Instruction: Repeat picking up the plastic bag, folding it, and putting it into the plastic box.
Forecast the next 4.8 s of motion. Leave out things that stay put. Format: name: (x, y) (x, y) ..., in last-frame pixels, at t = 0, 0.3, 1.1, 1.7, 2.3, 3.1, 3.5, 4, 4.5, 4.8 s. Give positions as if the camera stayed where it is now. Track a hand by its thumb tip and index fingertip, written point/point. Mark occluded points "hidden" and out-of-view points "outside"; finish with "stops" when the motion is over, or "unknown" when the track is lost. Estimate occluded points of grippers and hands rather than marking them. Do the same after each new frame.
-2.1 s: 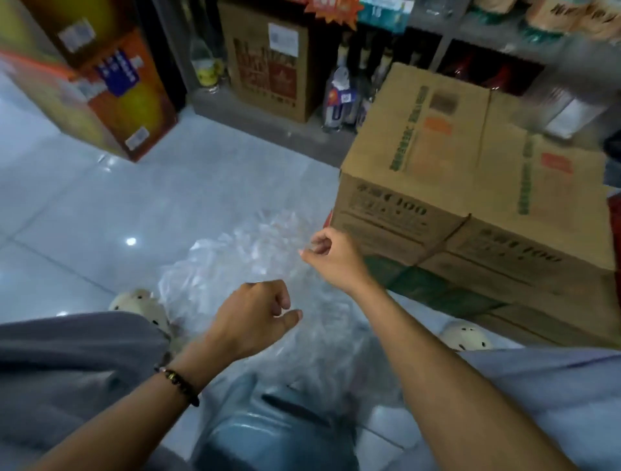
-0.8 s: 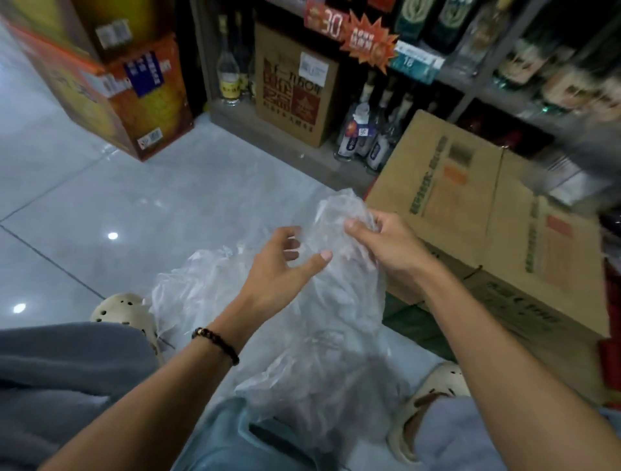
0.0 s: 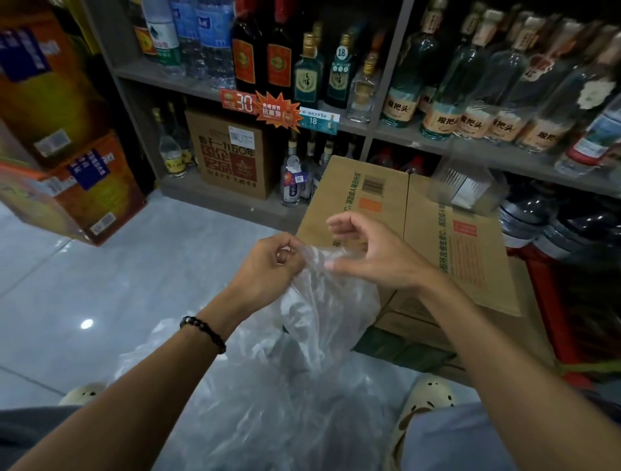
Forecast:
translucent white plastic bag: (328, 306) (331, 293) (359, 263) (375, 226) (366, 222) (371, 217) (373, 232) (368, 230) (368, 223) (370, 228)
left hand: (303, 256)/(307, 259) (315, 234)/(306, 242) (357, 185)/(355, 202) (343, 154)/(339, 179) (324, 171)/(316, 179) (328, 239)/(338, 224) (356, 276)/(351, 235) (342, 269)/(340, 251) (360, 248)/(358, 233) (337, 279)/(336, 231)
right hand: (322, 262)/(323, 229) (340, 233)/(339, 246) (398, 208)/(389, 201) (440, 205)/(442, 213) (430, 184)/(432, 187) (444, 242)/(435, 238) (422, 257)/(438, 217) (382, 228)/(387, 209) (391, 255)/(389, 244) (403, 249)/(401, 254)

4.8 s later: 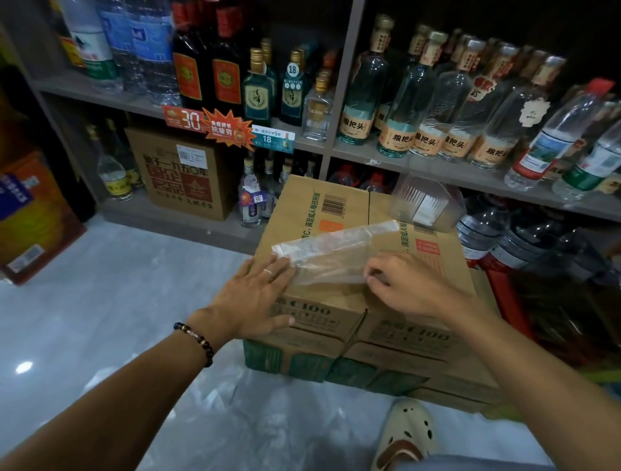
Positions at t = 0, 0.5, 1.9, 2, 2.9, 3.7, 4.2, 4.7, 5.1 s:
translucent white plastic bag: (330, 255) (321, 258) (335, 258) (335, 259) (322, 253) (345, 248) (328, 251) (328, 259) (323, 247)
left hand: (297, 315)/(295, 260) (285, 322)/(292, 269) (311, 268)/(301, 240) (309, 269)/(301, 240) (281, 249)/(284, 232) (291, 271)/(285, 255) (292, 270)/(289, 251) (279, 302)/(288, 279) (302, 281)/(295, 261)
right hand: (367, 277)/(365, 283) (332, 245)/(334, 250) (363, 278)/(355, 249) (367, 280)/(357, 263) (364, 245)/(360, 252) (308, 266)/(307, 240) (355, 262)/(360, 234) (344, 279)/(339, 261) (319, 263)/(317, 273)

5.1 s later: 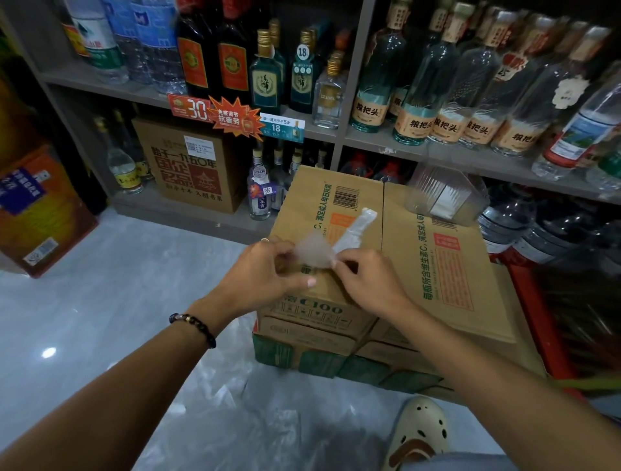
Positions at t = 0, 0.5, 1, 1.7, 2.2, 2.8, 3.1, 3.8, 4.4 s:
translucent white plastic bag: (335, 243) (363, 242) (345, 269) (353, 271) (335, 262) (350, 274) (340, 281) (330, 267) (317, 269)
left hand: (313, 280)/(305, 258) (346, 315)/(348, 257) (323, 303)/(310, 255) (344, 288)/(332, 248) (390, 302)/(378, 262) (340, 288)/(329, 248) (334, 308)/(323, 281) (313, 319)/(318, 281) (315, 306)/(307, 276)
right hand: (331, 260)/(328, 270) (371, 249)/(362, 253) (359, 262)/(359, 277) (371, 255)/(369, 238) (367, 312)/(376, 266) (369, 318)/(370, 279) (367, 314)/(368, 303) (335, 245)/(326, 251) (319, 282)/(320, 251)

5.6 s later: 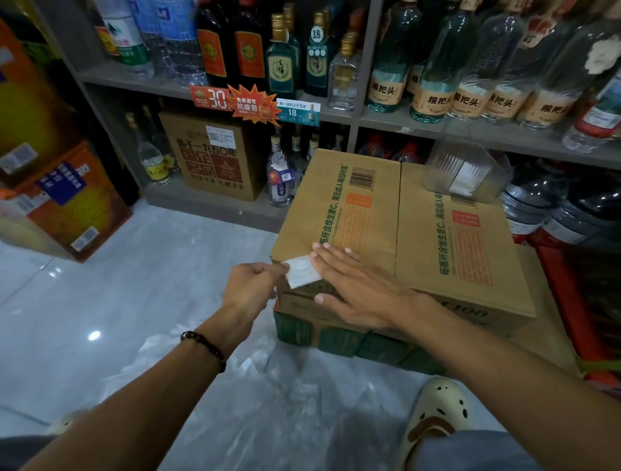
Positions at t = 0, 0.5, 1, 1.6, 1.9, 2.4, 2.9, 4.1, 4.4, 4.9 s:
translucent white plastic bag: (302, 271) (332, 240) (481, 198) (539, 167) (518, 146) (510, 103) (534, 103) hidden hidden hidden
clear ribbed plastic box: (467, 169) (467, 169) (467, 169) (473, 166) (482, 150) (508, 92) (537, 83) (469, 170) stops
left hand: (284, 264)/(284, 280) (319, 236)/(315, 247) (423, 190)/(416, 155) (452, 176)/(446, 166) (443, 161)/(434, 148) (472, 110)/(475, 89) (500, 101)/(518, 74) (470, 163)/(456, 156) (461, 161)/(456, 136) (349, 324)/(330, 314)
right hand: (315, 293)/(313, 247) (341, 240)/(334, 240) (495, 200)/(494, 203) (554, 169)/(550, 169) (541, 138)/(535, 143) (534, 83)/(530, 113) (498, 176)/(505, 125) (488, 200)/(495, 188) (474, 210)/(482, 201) (360, 252)/(364, 238)

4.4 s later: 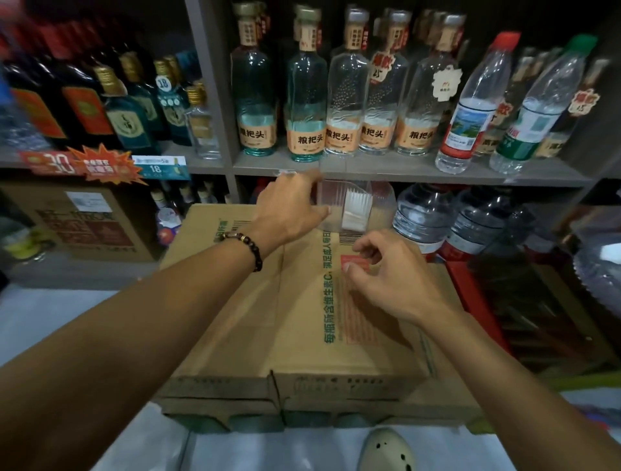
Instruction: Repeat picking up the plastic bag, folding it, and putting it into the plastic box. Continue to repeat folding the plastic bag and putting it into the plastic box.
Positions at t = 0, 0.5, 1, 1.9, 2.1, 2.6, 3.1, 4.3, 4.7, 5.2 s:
translucent white plastic bag: hidden hidden hidden outside outside outside (173, 433) (207, 310) (231, 288) (221, 292)
left hand: (330, 207)/(321, 180) outside/(158, 464) outside outside outside (37, 447)/(31, 454) (111, 402)/(106, 407) (155, 233)/(154, 257) (162, 242)/(173, 259) (202, 348)/(178, 296)
right hand: (344, 264)/(351, 252) (197, 359)/(206, 335) outside outside (84, 458)/(59, 448) (92, 409)/(73, 395) (191, 328)/(184, 292) (288, 262)/(298, 261) (290, 232)/(301, 226) (273, 343)/(279, 300)

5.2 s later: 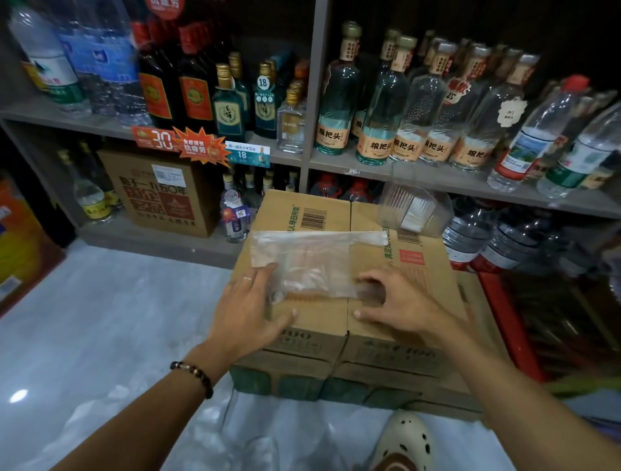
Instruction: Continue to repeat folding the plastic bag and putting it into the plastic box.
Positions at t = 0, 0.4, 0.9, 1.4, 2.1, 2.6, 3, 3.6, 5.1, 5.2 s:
translucent white plastic bag: (310, 263) (313, 259) (342, 264) (339, 268) (333, 277) (321, 284) (322, 288) (309, 285) (327, 280) (326, 280)
left hand: (296, 305)/(274, 262) (278, 288)/(270, 254) (294, 292)/(292, 279) (308, 293)/(305, 270) (312, 305)/(305, 265) (298, 318)/(306, 313) (296, 341)/(294, 288) (272, 356)/(283, 290) (292, 290)/(288, 260) (292, 292)/(289, 261)
right hand: (351, 311)/(353, 278) (378, 274)/(369, 277) (414, 282)/(412, 269) (324, 288)/(324, 256) (362, 255)/(369, 235) (343, 319)/(344, 279) (345, 319)/(342, 324) (319, 266)/(321, 271) (362, 272)/(368, 249) (357, 288)/(359, 264)

